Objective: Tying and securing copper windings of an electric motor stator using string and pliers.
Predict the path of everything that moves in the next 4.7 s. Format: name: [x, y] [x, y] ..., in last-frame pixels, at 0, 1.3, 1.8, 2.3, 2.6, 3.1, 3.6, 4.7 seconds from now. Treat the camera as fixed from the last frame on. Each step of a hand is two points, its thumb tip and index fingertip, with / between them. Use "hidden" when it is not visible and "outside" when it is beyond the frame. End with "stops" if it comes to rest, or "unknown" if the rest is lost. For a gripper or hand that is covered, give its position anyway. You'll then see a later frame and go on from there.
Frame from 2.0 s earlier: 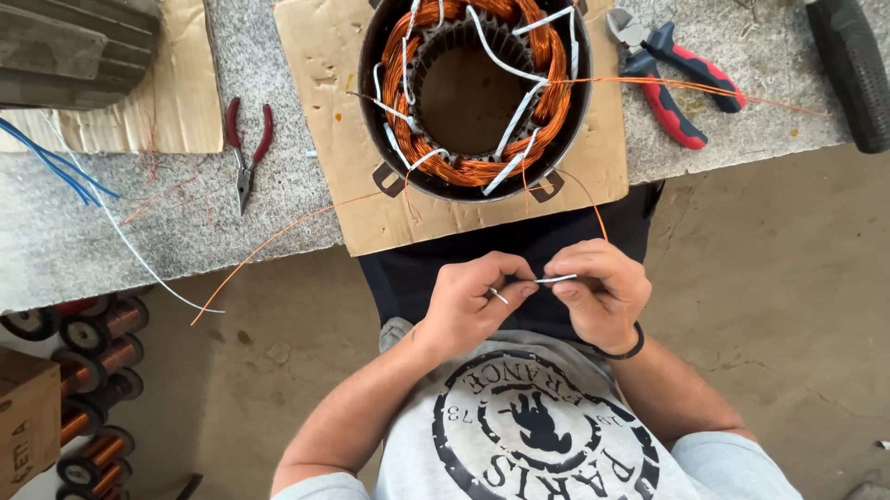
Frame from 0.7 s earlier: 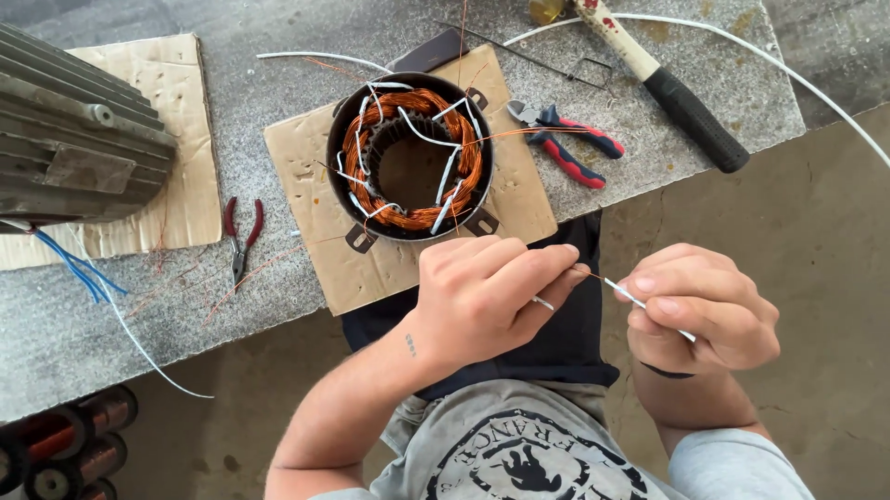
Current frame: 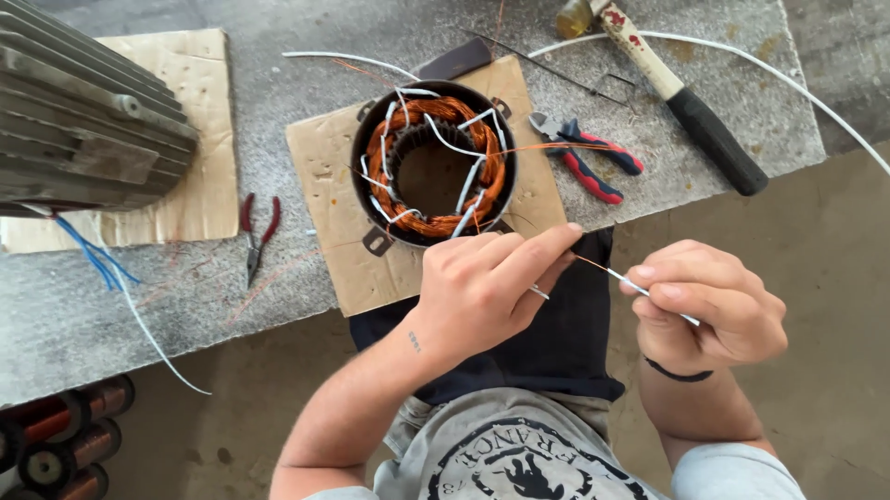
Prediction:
short white insulating sleeve: [652, 296] [549, 226] hidden hidden hidden [538, 160] stops
short white insulating sleeve: [540, 292] [494, 250] [561, 256] [571, 257] [567, 263] [324, 326] [369, 309] [472, 264]
left hand: [568, 250]/[576, 232] [496, 220]/[517, 195] [540, 217]/[551, 243] [548, 206]/[548, 230] [543, 200]/[540, 237] [359, 305]/[362, 291] [333, 296]/[379, 256] [373, 237]/[362, 244]
right hand: [644, 300]/[659, 292] [523, 209]/[524, 206] [538, 223]/[584, 232] [535, 217]/[561, 216] [525, 219]/[548, 208] [484, 347]/[483, 337] [377, 305]/[378, 301] [476, 267]/[478, 264]

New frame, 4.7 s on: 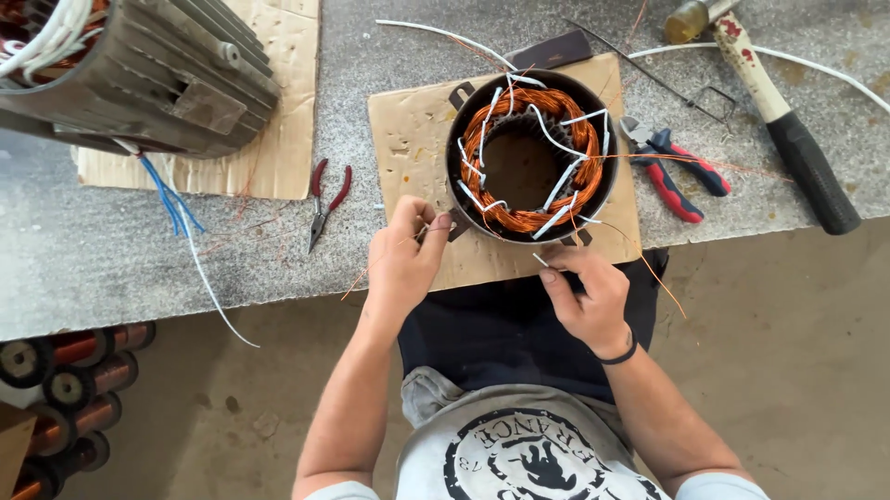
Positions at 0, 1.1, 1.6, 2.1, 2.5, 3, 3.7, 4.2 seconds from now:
short white insulating sleeve: [541, 261] [628, 303] [834, 393] [825, 341] [834, 337] [846, 338] [856, 341] [775, 334]
left hand: [445, 219]/[432, 224] [530, 297]/[544, 270] [716, 338]/[670, 325] [737, 313]/[752, 303] [742, 309]/[757, 300] [740, 306]/[750, 297] [743, 306]/[752, 297] [707, 299]/[745, 281]
right hand: [546, 264]/[547, 263] [612, 309]/[617, 292] [783, 371]/[793, 360] [793, 334]/[782, 322] [802, 330]/[795, 318] [812, 334]/[803, 317] [818, 337]/[816, 319] [751, 328]/[751, 316]

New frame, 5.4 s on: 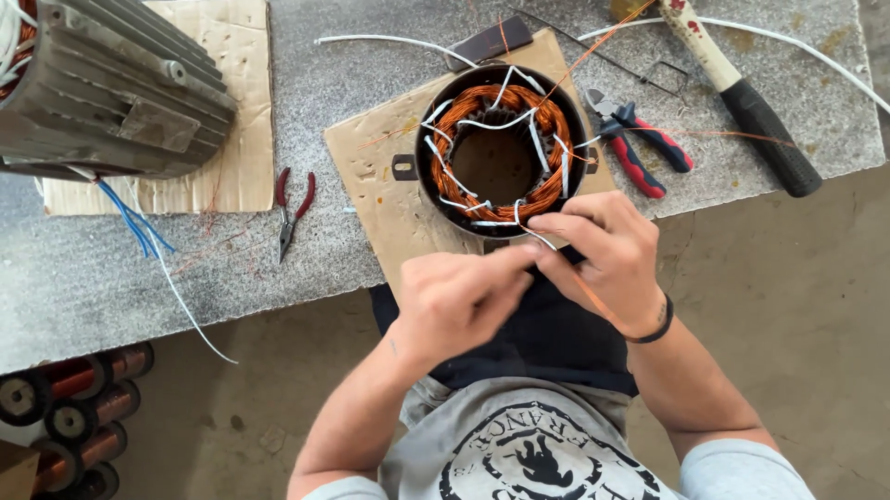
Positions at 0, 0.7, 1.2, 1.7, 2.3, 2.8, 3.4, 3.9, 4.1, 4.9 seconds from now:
short white insulating sleeve: hidden hidden hidden hidden hidden [494, 336] [460, 344] [494, 327] [494, 347] [560, 335]
left hand: [523, 271]/[539, 251] [610, 352]/[559, 326] [407, 253]/[419, 217] [415, 152]/[416, 164] [545, 283]/[531, 245] [502, 377]/[517, 286] [468, 357]/[476, 290] [475, 324]/[479, 321] [465, 339]/[467, 336] [434, 322]/[451, 312]
right hand: [534, 232]/[536, 222] [527, 230]/[525, 234] [544, 248]/[568, 235] [488, 271]/[523, 256] [585, 140]/[582, 148] [508, 352]/[508, 338] [466, 344]/[473, 339] [506, 325]/[509, 316] [479, 352]/[481, 342] [551, 334]/[555, 325]

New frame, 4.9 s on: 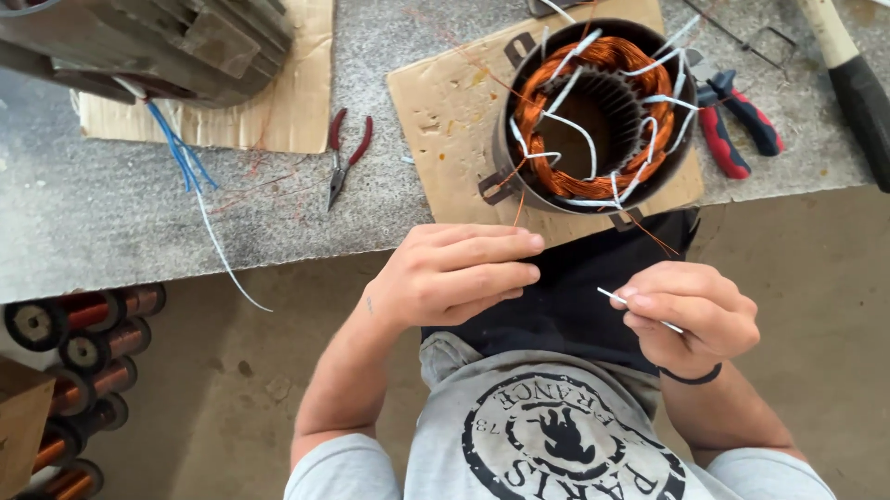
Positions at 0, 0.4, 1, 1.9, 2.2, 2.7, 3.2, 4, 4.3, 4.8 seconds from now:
short white insulating sleeve: [640, 310] [674, 305] [698, 311] [644, 283] [637, 277] [584, 248] [593, 256] [537, 204] [523, 187] [522, 182]
left hand: [515, 283]/[534, 273] [574, 255]/[609, 250] [639, 252]/[637, 239] [586, 248]/[635, 223] [545, 209]/[575, 201] [530, 192]/[554, 166] [555, 203]/[566, 192] [553, 259]/[576, 240] [541, 240]/[554, 226] [534, 240]/[557, 235]
right hand: [630, 308]/[635, 299] [659, 305]/[669, 295] [683, 311]/[700, 302] [625, 276]/[638, 263] [619, 270]/[628, 255] [564, 237]/[572, 226] [567, 243]/[586, 225] [530, 199]/[527, 178] [533, 173]/[519, 174] [529, 172]/[525, 178]

